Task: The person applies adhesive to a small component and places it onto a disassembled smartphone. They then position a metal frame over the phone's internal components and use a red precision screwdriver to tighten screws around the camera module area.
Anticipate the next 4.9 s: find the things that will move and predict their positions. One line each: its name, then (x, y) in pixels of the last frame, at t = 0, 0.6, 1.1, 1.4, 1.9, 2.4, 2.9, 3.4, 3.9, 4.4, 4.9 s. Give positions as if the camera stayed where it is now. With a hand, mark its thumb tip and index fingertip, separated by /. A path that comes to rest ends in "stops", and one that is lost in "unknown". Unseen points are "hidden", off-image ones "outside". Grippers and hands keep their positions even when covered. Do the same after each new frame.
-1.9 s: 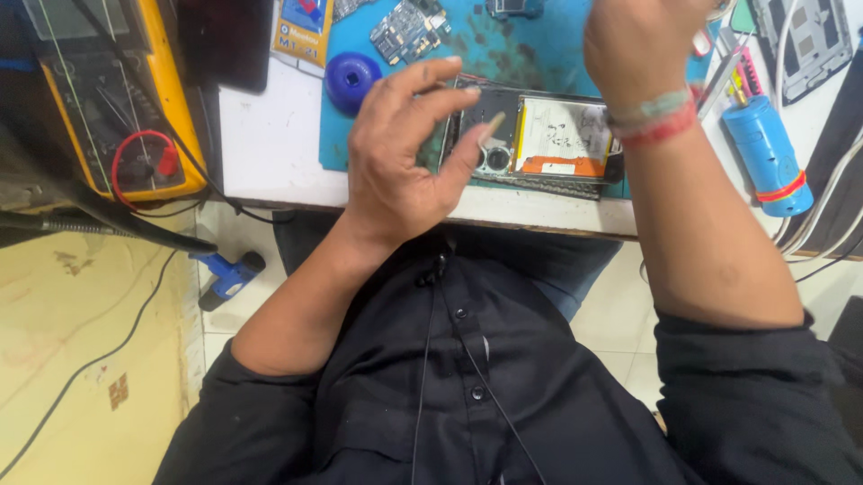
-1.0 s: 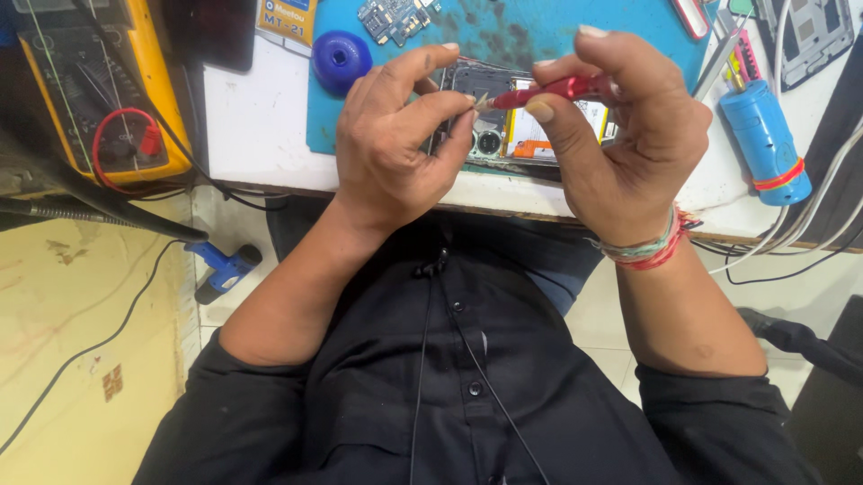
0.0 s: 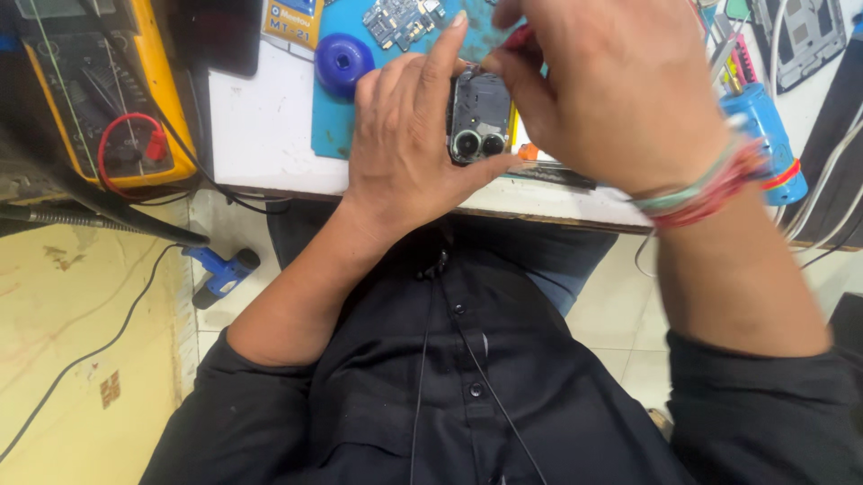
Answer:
red precision screwdriver: (519, 40) (505, 53) (493, 63) hidden hidden hidden (569, 53) (518, 62) (472, 67) (502, 72) (497, 65)
disassembled smartphone: (496, 119) (508, 131) (511, 133) (506, 133) (560, 136) (556, 127) (502, 127) stops
round blue bottle: (344, 63) (344, 63) (344, 63) (344, 63) (327, 71) (296, 58) stops
left hand: (519, 165)/(449, 20) (512, 187)/(456, 22) (504, 186)/(454, 27) (510, 183)/(457, 25) (521, 149)/(440, 25) (511, 138)/(453, 39) (473, 105)/(461, 72) (377, 114)/(381, 57) (392, 125)/(399, 75) (421, 110)/(410, 81) (419, 118)/(421, 102)
right hand: (499, 56)/(524, 28) (503, 50)/(539, 33) (497, 65)/(534, 32) (492, 54)/(536, 42) outside/(657, 0) outside (575, 54)/outside (514, 68)/(547, 2) (471, 71)/(488, 25) (507, 75)/(532, 8) (498, 72)/(524, 15)

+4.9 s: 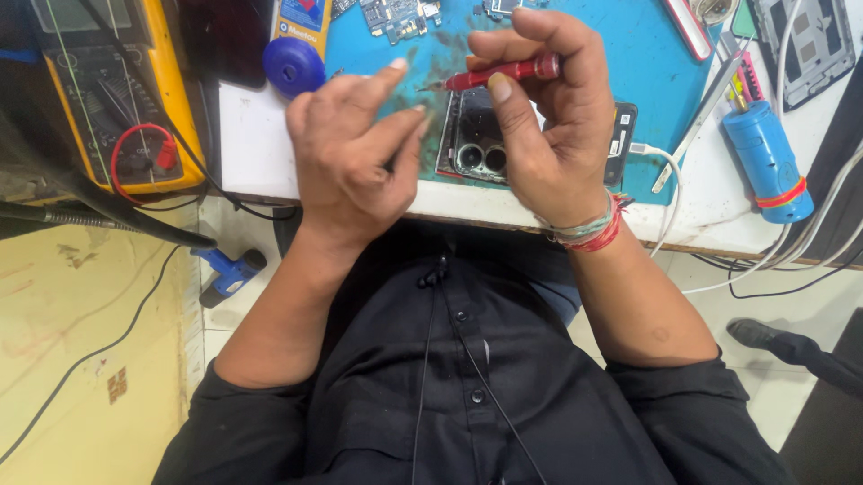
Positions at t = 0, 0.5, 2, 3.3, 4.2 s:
red precision screwdriver: (494, 75) (522, 82) (502, 146) (518, 150) (515, 154)
disassembled smartphone: (491, 137) (491, 137) (533, 125) stops
left hand: (416, 124)/(419, 108) (419, 128)/(413, 111) (494, 185)/(453, 72) stops
right hand: (495, 81)/(521, 28) (518, 86)/(562, 29) (512, 148)/(525, 104) (526, 152)/(536, 116) (521, 156)/(531, 125)

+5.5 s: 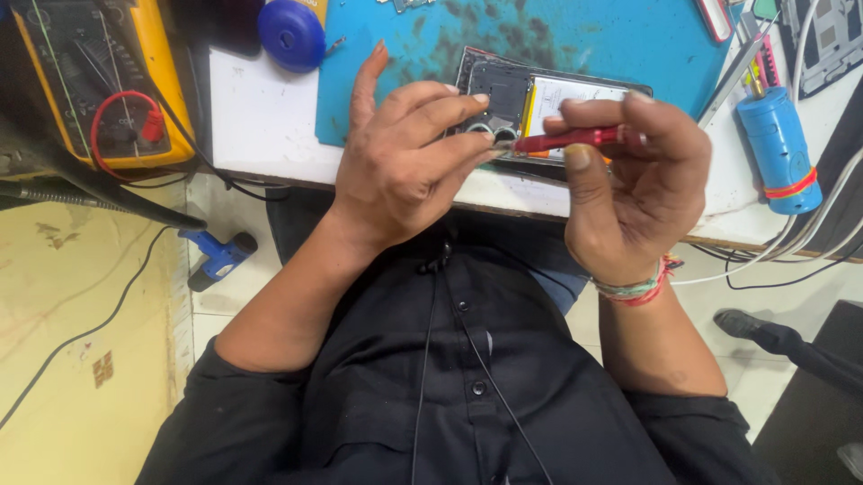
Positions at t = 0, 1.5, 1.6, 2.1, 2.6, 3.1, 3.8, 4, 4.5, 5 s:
red precision screwdriver: (573, 139) (523, 153) (522, 152) (534, 117) (529, 117) hidden hidden hidden (588, 87) outside
disassembled smartphone: (550, 108) (553, 113) (552, 113) (523, 111) (519, 108) (518, 117) (554, 123) (549, 126) (627, 144) (707, 184)
left hand: (487, 156)/(484, 141) (472, 145)/(469, 129) (475, 146)/(471, 130) (507, 173)/(465, 51) (505, 169)/(467, 54) (502, 169)/(470, 56) (506, 170)/(482, 63) (505, 168)/(480, 68) (495, 179)/(476, 84) (544, 44)/outside
right hand: (579, 148)/(636, 107) (533, 166)/(572, 140) (533, 164)/(571, 134) (541, 121)/(574, 73) (531, 117)/(552, 80) (511, 135)/(557, 115) (517, 133)/(567, 117) (520, 127)/(553, 108) (562, 94)/(591, 86) outside

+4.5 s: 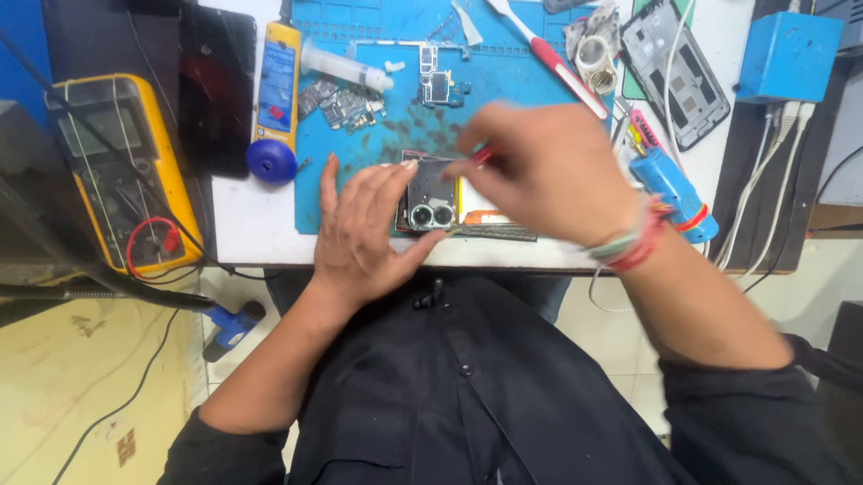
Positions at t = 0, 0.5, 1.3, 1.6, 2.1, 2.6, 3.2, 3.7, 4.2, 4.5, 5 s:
red precision screwdriver: (480, 158) (558, 85) (536, 94) (418, 129) (352, 123) (475, 136) (445, 172) (443, 179) (435, 183) hidden hidden
disassembled smartphone: (461, 197) (493, 214) (493, 214) (493, 214) (493, 214) (493, 214) (493, 214) (452, 192) (449, 194) (458, 175) (413, 195)
silver metal frame: (433, 74) (471, 99) (452, 4) (452, 4) (452, 4) (452, 4) (452, 4) hidden hidden hidden hidden
left hand: (444, 234)/(411, 165) (460, 129)/(465, 64) (338, 96)/(331, 63) (336, 194)/(314, 159) (331, 184)/(293, 152) (410, 174)/(401, 157) (414, 186)/(407, 173) (446, 229)/(399, 130) stops
right hand: (462, 165)/(482, 156) (556, 80)/(557, 69) (539, 94)/(568, 65) (432, 128)/(444, 109) (366, 128)/(365, 106) (493, 132)/(512, 97) (454, 178)/(465, 143) (452, 181)/(444, 148) (442, 183)/(429, 153) (419, 199)/(409, 176) (444, 200)/(436, 178)

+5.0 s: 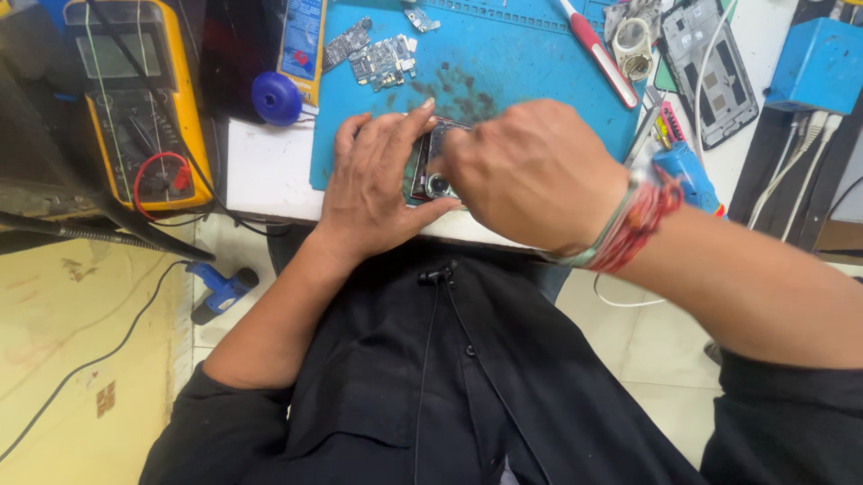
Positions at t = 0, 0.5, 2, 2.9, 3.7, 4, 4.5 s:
red precision screwdriver: hidden hidden (474, 15) (514, 137) (492, 158) (480, 164) (478, 171)
disassembled smartphone: (438, 162) (448, 173) (501, 167) (501, 167) (491, 168) (505, 157) (506, 157)
left hand: (457, 207)/(426, 101) (460, 202)/(436, 107) (439, 174)/(415, 115) (441, 158)/(437, 146) (465, 200)/(443, 136) (465, 200)/(449, 142) (466, 199)/(447, 145)
right hand: (465, 173)/(460, 150) (471, 167)/(474, 150) (473, 23)/outside (519, 143)/(544, 114) (498, 163)/(500, 126) (485, 168)/(478, 136) (478, 175)/(471, 145)

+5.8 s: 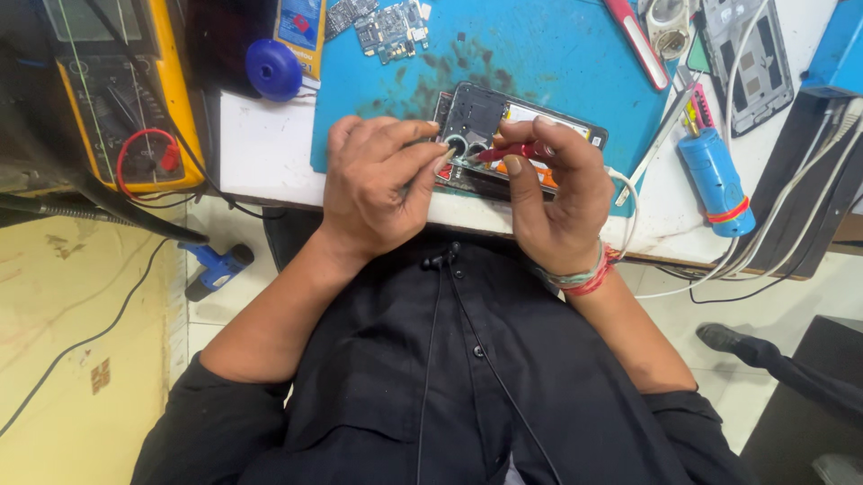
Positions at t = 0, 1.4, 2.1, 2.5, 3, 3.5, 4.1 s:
red precision screwdriver: (508, 152) (455, 245) (540, 161) (518, 158) (516, 160) (510, 162) (487, 156)
left hand: (438, 162)/(439, 150) (439, 178)/(446, 153) (446, 170)/(443, 156) (448, 171)/(444, 155) (445, 171)/(444, 155) (443, 170)/(445, 152) (467, 185)/(439, 93)
right hand: (511, 155)/(538, 120) (448, 241)/(445, 245) (543, 162)/(599, 145) (522, 158)/(580, 136) (517, 164)/(575, 143) (503, 168)/(559, 148) (488, 167)/(522, 143)

